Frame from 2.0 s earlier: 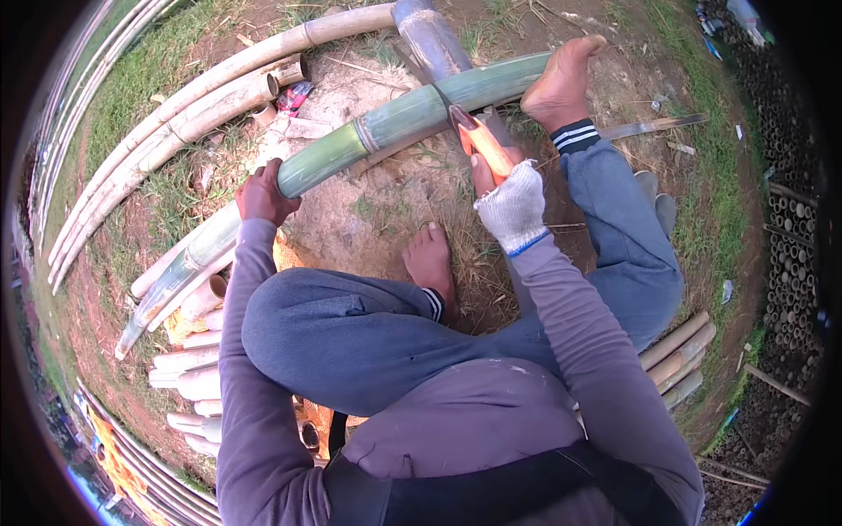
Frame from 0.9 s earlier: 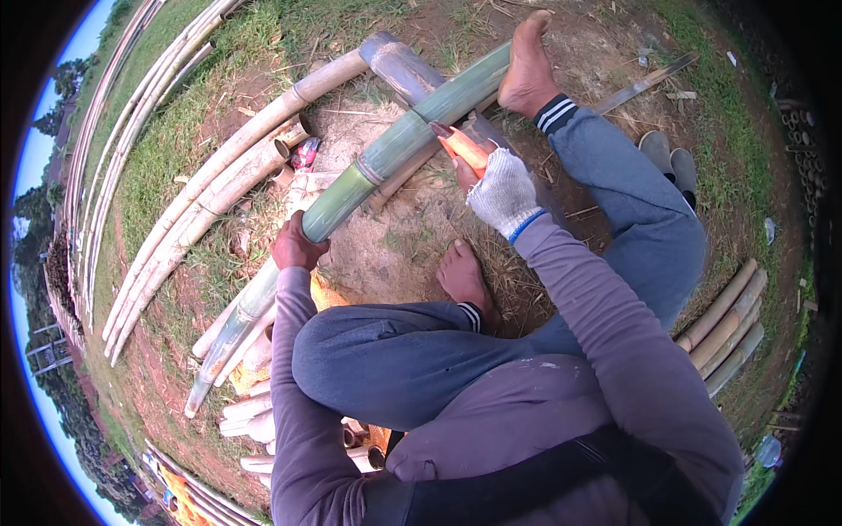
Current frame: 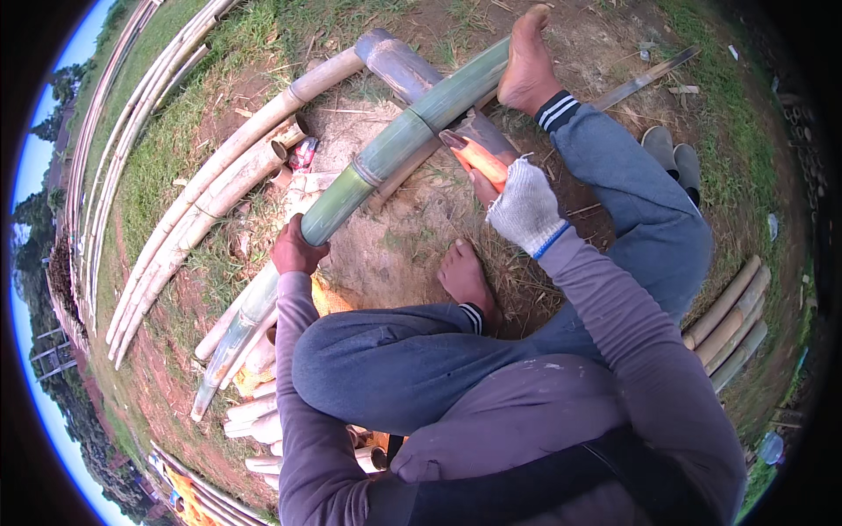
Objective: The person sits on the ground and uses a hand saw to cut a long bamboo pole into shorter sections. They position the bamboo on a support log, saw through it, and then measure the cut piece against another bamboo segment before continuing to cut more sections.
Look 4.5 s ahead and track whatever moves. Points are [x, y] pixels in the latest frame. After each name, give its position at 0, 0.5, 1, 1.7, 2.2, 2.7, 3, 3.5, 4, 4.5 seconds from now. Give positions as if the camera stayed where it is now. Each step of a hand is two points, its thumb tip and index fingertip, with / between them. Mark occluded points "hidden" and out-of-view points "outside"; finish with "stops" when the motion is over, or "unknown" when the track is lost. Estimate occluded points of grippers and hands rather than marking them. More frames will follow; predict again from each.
hand saw with orange handle: [454, 141] [455, 130] [487, 178] [469, 168] [473, 162] [562, 141] [671, 135] [654, 124] [621, 115] [603, 104]
long green bamboo pole: [324, 217] [319, 214] [318, 227] [318, 223] [316, 229] [331, 253] [337, 240] [297, 267] stops
short green bamboo section: hidden hidden hidden hidden hidden [476, 75] [476, 75] [483, 68] [165, 351] [318, 518]
left hand: [326, 246]/[302, 217] [321, 244]/[295, 213] [322, 251]/[297, 221] [327, 245]/[300, 215] [321, 247]/[298, 220] [343, 267]/[322, 236] [368, 235]/[338, 189] [467, 109]/[441, 74] [204, 357]/[190, 359] [325, 511]/[337, 511]
right hand: [472, 176]/[495, 174] [475, 165]/[503, 164] [513, 227]/[525, 214] [493, 215]/[503, 201] [503, 214]/[523, 204] [600, 226]/[608, 211] [675, 168]/[681, 164] [651, 176]/[658, 163] [614, 158]/[616, 146] [570, 155]/[568, 141]

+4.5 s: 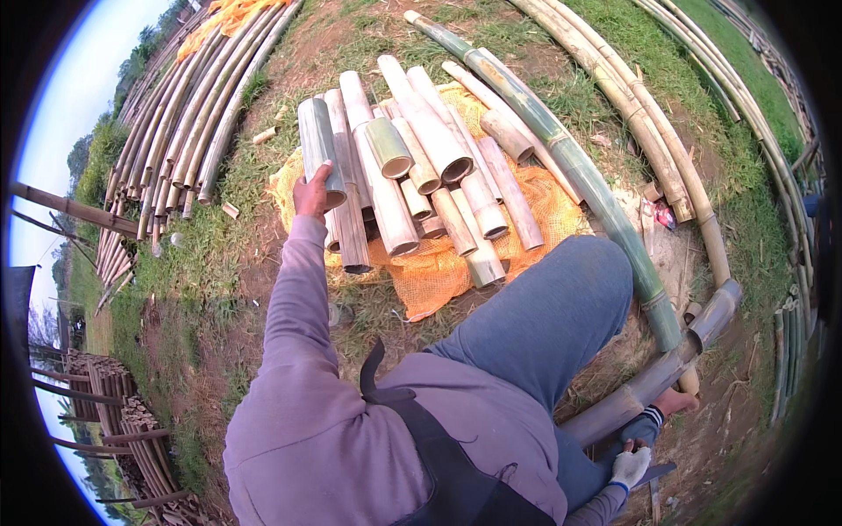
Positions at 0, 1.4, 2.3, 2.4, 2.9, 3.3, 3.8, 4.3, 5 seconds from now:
hand saw with orange handle: [654, 472] [646, 490] stops
long green bamboo pole: [579, 171] [684, 293] [658, 306] [659, 305] [679, 320] [681, 328] [700, 345] [689, 328] [664, 285]
short green bamboo section: [320, 149] hidden hidden hidden hidden hidden hidden [354, 155] [354, 155]
left hand: [330, 160]/[316, 169] [682, 313]/[716, 298] [636, 266]/[672, 254] [629, 263]/[661, 245] [649, 287]/[679, 268] [659, 308]/[689, 292] [674, 336]/[703, 316] [648, 351]/[674, 346] [672, 382]/[691, 369]
right hand: [630, 444]/[638, 443] [643, 382]/[657, 377] [616, 440]/[628, 446] [612, 445]/[625, 451] [623, 444]/[625, 448] [621, 445]/[622, 450] [624, 443]/[630, 451] [619, 444]/[627, 453] [640, 447]/[651, 454]

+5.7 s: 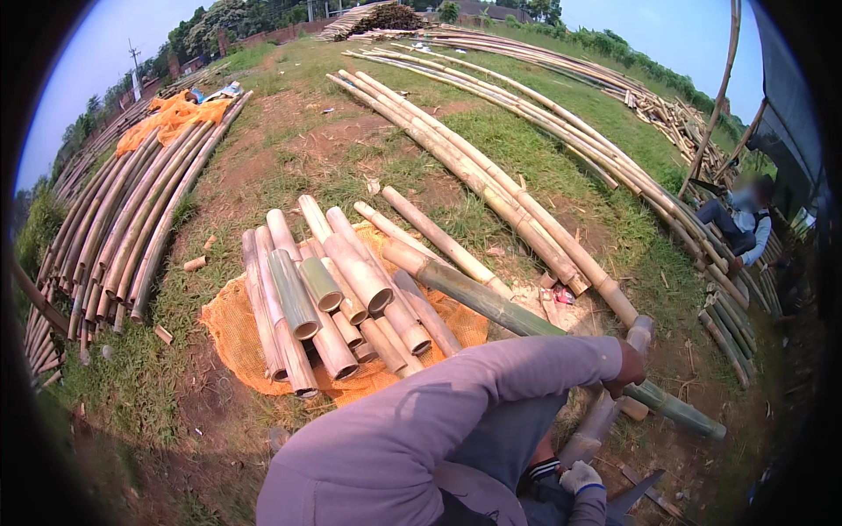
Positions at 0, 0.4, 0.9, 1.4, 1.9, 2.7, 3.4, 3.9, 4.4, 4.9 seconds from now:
long green bamboo pole: [542, 331] [505, 315] [493, 307] [509, 312] [577, 348] [606, 360] [625, 380] [621, 378] stops
left hand: [612, 398]/[629, 383] [604, 380]/[617, 368] [583, 364]/[588, 348] [583, 375]/[594, 358] [578, 376]/[594, 359] [564, 367]/[580, 351] [557, 356]/[574, 339] stops
right hand: [557, 470]/[571, 474] [528, 417]/[537, 420] [530, 402]/[532, 402] [545, 410]/[551, 403] [568, 394]/[542, 393] [599, 451]/[599, 454] [599, 443]/[599, 446] stops

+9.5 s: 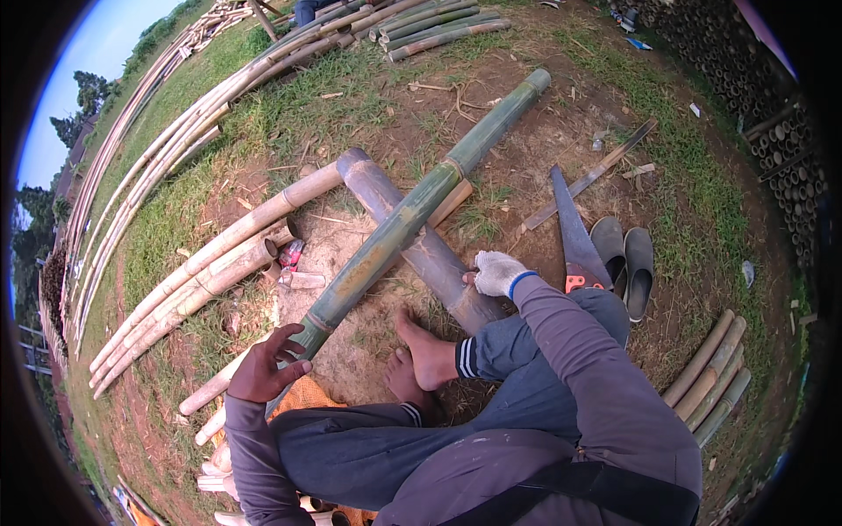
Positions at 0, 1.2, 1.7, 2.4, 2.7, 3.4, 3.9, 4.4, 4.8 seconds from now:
long green bamboo pole: hidden [371, 258] [365, 259] [371, 257] [372, 255] [374, 249] [384, 235] [384, 230] [380, 237]
flat bamboo measuring strip: [591, 176] [591, 176] [591, 176] [591, 176] [591, 176] [591, 176] [591, 176] [600, 165] [579, 141]
right hand: [464, 277]/[472, 270] [469, 267]/[477, 260] [601, 265]/[604, 259] [608, 319]/[619, 314] [613, 317]/[626, 315] [572, 241]/[578, 227] [532, 224]/[541, 217] [538, 215]/[548, 210] [531, 168]/[538, 160]

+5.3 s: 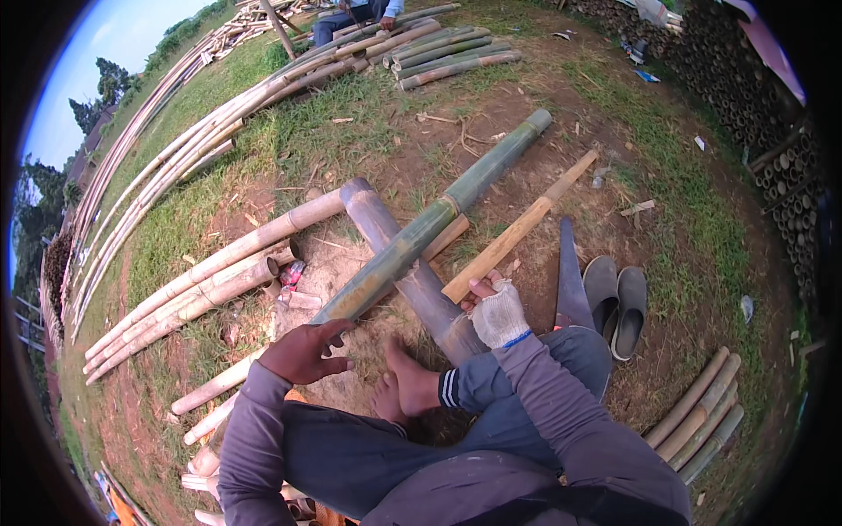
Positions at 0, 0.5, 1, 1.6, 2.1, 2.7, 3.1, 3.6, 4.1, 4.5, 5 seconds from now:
long green bamboo pole: [372, 280] [376, 280] [375, 279] [373, 280] [373, 280] [370, 280] [374, 277] [382, 267] stops
flat bamboo measuring strip: [526, 224] [509, 203] [498, 192] [487, 190] [483, 191] [479, 189] [475, 193] [470, 194] [470, 194] [460, 185] [465, 185]
left hand: [352, 367]/[350, 325] [339, 366]/[332, 325] [341, 364]/[335, 324] [338, 364]/[333, 324] [339, 365]/[333, 325] [339, 365]/[332, 326] [363, 352]/[360, 314] [403, 302]/[393, 269] [406, 292]/[396, 270] [382, 273]/[372, 260] [395, 267]/[378, 258]
right hand: [472, 281]/[472, 273] [447, 280]/[447, 272] [440, 268]/[440, 263] [435, 261]/[434, 254] [431, 258]/[431, 252] [429, 259]/[431, 253] [422, 264]/[423, 261] [415, 275]/[415, 273] [414, 274]/[414, 275] [414, 283]/[414, 282] [414, 285]/[412, 286]

